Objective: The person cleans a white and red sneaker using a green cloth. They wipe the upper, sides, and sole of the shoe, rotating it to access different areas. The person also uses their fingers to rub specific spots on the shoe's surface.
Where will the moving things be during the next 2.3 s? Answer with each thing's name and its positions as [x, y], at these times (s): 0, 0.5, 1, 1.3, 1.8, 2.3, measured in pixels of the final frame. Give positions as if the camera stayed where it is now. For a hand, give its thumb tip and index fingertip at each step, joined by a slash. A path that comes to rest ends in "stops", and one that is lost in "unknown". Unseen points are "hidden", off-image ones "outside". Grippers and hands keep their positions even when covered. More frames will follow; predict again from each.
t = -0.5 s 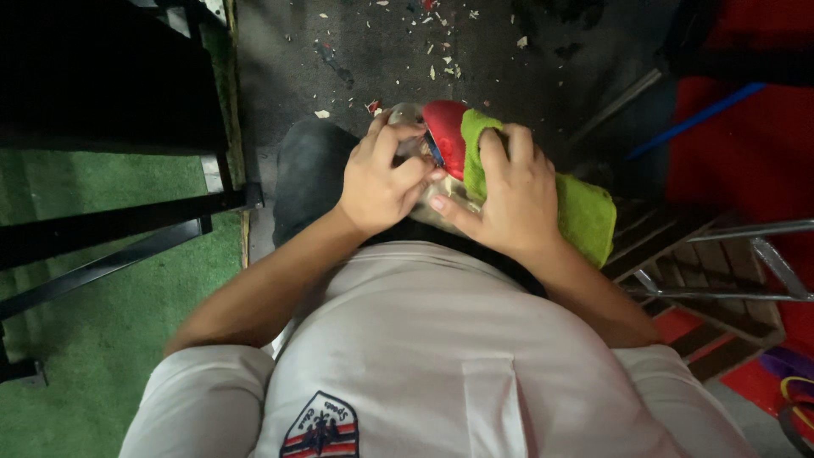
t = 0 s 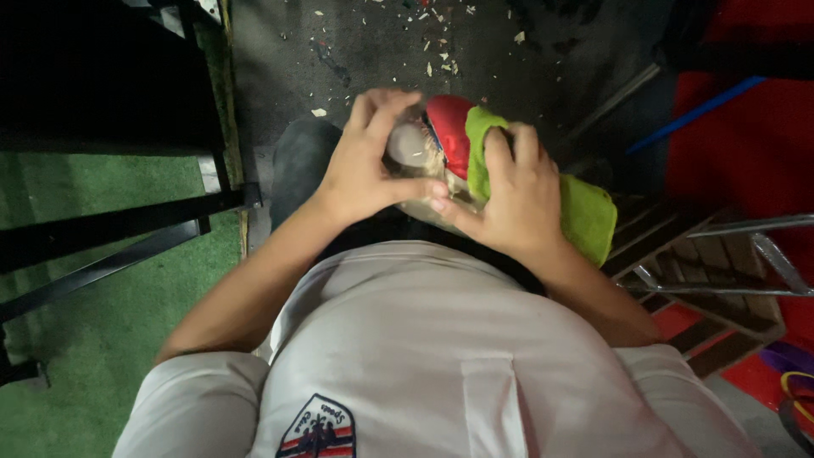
left hand: [447, 190]/[418, 96] [437, 178]/[429, 114] [429, 182]/[424, 114] [426, 183]/[427, 117] [431, 186]/[423, 115] [430, 191]/[426, 108]

